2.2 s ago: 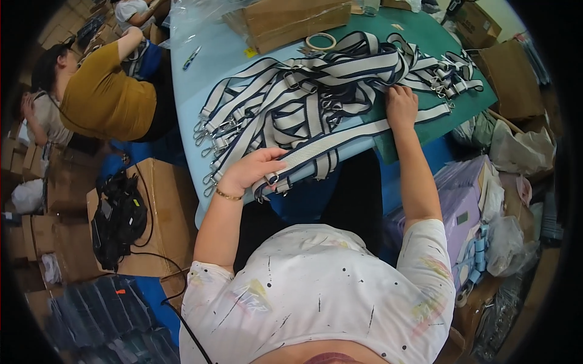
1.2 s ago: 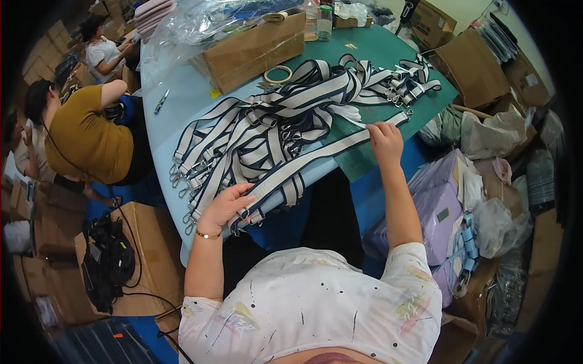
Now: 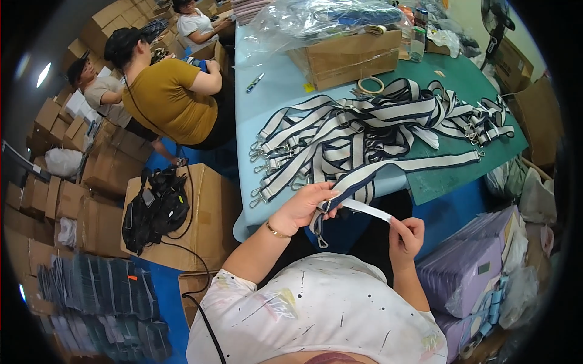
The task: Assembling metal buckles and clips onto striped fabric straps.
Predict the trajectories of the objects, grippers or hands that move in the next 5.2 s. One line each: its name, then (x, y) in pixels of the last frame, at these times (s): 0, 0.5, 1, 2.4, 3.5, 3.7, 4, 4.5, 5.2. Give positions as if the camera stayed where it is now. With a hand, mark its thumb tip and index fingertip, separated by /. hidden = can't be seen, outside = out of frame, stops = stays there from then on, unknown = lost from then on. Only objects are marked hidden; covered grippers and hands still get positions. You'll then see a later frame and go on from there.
white wrapping strip: (366, 209) (361, 204) (336, 185) (323, 176) (322, 175) (327, 173) (330, 177) (337, 184) (339, 183)
left hand: (335, 189)/(340, 192) (342, 193)/(348, 190) (329, 187)/(320, 150) (326, 181)/(326, 176) (321, 177)/(326, 168) (322, 179)/(329, 168) (325, 182)/(329, 173) (328, 186)/(332, 173) (330, 186)/(335, 175)
right hand: (392, 223)/(392, 218) (374, 216)/(370, 211) (347, 203)/(345, 198) (326, 181)/(328, 177) (328, 175)/(330, 174) (330, 176)/(332, 176) (332, 176)/(334, 178) (336, 177)/(338, 177) (339, 177)/(349, 172)

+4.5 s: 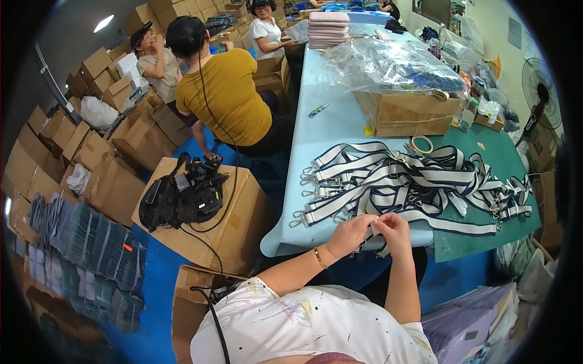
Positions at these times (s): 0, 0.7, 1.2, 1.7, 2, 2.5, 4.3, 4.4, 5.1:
right hand: (375, 221)/(376, 221) (377, 221)/(387, 219) (385, 216)/(385, 212) (374, 218)/(378, 216) (375, 213)/(378, 212) (377, 209)/(380, 209) (375, 211)/(379, 209) (376, 211)/(379, 208) (379, 206)/(386, 205)

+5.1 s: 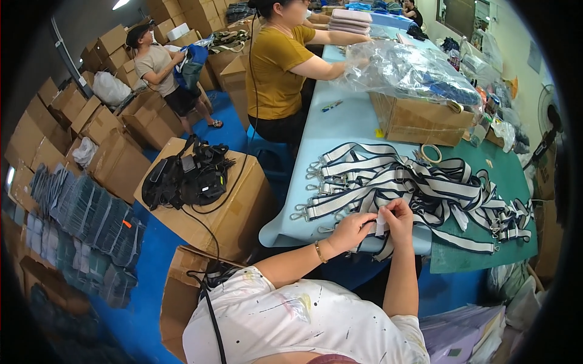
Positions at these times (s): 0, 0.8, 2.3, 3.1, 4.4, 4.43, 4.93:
white wrapping strip: (380, 225) (374, 228) (378, 224) (383, 223) (373, 210) stops
left hand: (373, 224)/(374, 217) (376, 226)/(376, 207) (377, 234)/(377, 218) (385, 228)/(377, 211) (375, 230)/(373, 203) stops
right hand: (381, 209)/(388, 209) (375, 218)/(380, 212) (378, 213)/(386, 214) (382, 216)/(393, 214) (368, 223)/(376, 223) (367, 224)/(375, 224) (375, 209)/(382, 213)

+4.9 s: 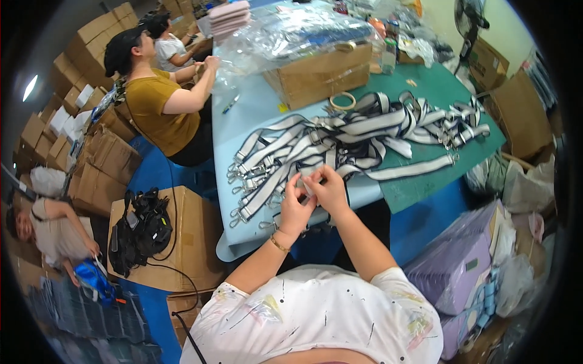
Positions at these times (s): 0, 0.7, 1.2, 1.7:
left hand: (315, 197)/(298, 174) (307, 201)/(305, 191) stops
right hand: (305, 179)/(315, 180) (324, 196)/(327, 187) (305, 184)/(311, 185) (301, 174)/(306, 173)

